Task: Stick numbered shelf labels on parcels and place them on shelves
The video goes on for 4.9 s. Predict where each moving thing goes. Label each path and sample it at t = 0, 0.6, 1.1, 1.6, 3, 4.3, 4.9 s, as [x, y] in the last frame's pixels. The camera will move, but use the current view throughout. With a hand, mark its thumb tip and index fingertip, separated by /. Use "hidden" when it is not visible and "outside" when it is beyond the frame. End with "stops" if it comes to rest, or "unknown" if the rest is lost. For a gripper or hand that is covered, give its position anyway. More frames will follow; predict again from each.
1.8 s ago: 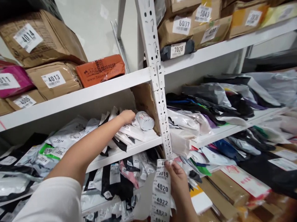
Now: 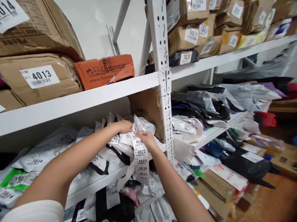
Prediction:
strip of numbered labels: [142, 163] [159, 171] [159, 170] [153, 160] [146, 151] [162, 170] [157, 154]
label 4019: [137, 136] [149, 154] [152, 142] [146, 138] [138, 136] stops
label 4020: [139, 142] [156, 163] [155, 153] [149, 146] [142, 142] [152, 148] [153, 137]
label 4022: [141, 152] [161, 175] [158, 163] [152, 155] [145, 149] [157, 158] [154, 144]
small flat white parcel: [138, 125] [136, 128] [138, 131] [137, 129] [136, 128] [137, 131] [136, 131]
left hand: [132, 130]/[130, 130] [133, 132]/[137, 120] [133, 133]/[143, 131] [132, 133]/[138, 136] [138, 132]/[134, 133] [137, 133]/[139, 128] [141, 144]/[140, 131]
right hand: [134, 132]/[140, 137] [151, 148]/[149, 151] [154, 140]/[151, 139] [148, 134]/[146, 136] [143, 131]/[144, 138] [153, 148]/[154, 150] [155, 137]/[153, 137]

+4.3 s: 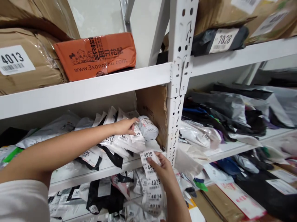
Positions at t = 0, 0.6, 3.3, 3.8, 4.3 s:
strip of numbered labels: [153, 183] [152, 163] hidden hidden [161, 160]
label 4020: [148, 155] [152, 143] hidden hidden [162, 158]
label 4022: [151, 168] [151, 151] hidden hidden hidden
left hand: [134, 134]/[139, 128] [137, 147]/[139, 131] unknown
right hand: [149, 157]/[150, 157] [154, 143]/[153, 142] unknown

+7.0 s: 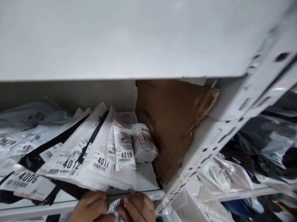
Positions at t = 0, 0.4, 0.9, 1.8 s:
strip of numbered labels: [116, 213] outside [107, 219] outside
label 4020: [115, 205] [118, 201] [141, 153] hidden
left hand: [112, 210]/[101, 217] [118, 211]/[104, 211] [116, 211]/[103, 212] [116, 215]/[107, 212]
right hand: [124, 206]/[124, 200] [132, 199]/[125, 199] [148, 157]/[144, 150] [135, 167]/[132, 151]

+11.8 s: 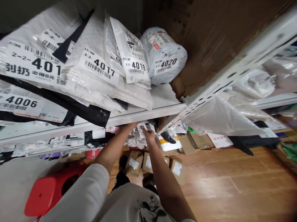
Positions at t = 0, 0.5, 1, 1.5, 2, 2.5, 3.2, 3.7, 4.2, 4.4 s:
strip of numbered labels: [142, 134] [145, 145] [148, 157] [146, 136] [144, 132] [144, 135] [144, 136] [144, 136] [148, 154] [154, 155]
label 4022: hidden hidden [147, 151] [146, 127] [144, 125] [145, 124] [145, 125] [146, 124] [146, 120] hidden

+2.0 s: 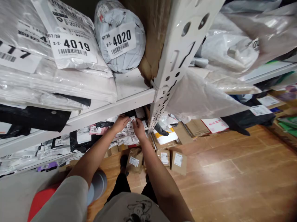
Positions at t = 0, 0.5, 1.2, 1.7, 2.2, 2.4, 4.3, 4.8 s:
strip of numbered labels: [132, 129] [132, 132] [133, 133] [133, 133] [139, 152] [146, 152] hidden [140, 125]
label 4022: [131, 121] [132, 121] [132, 121] [133, 121] [133, 116] hidden hidden hidden
left hand: [131, 119]/[129, 123] [131, 117]/[131, 122] [130, 118]/[129, 120] [131, 118]/[131, 120] [135, 116]/[131, 113] [140, 114]/[130, 108] [107, 145]/[102, 139] [98, 128]/[94, 125]
right hand: [133, 120]/[132, 120] [135, 120]/[134, 125] [133, 121]/[135, 126] [133, 124]/[136, 131] [142, 142]/[145, 146] [142, 142]/[147, 141] unknown

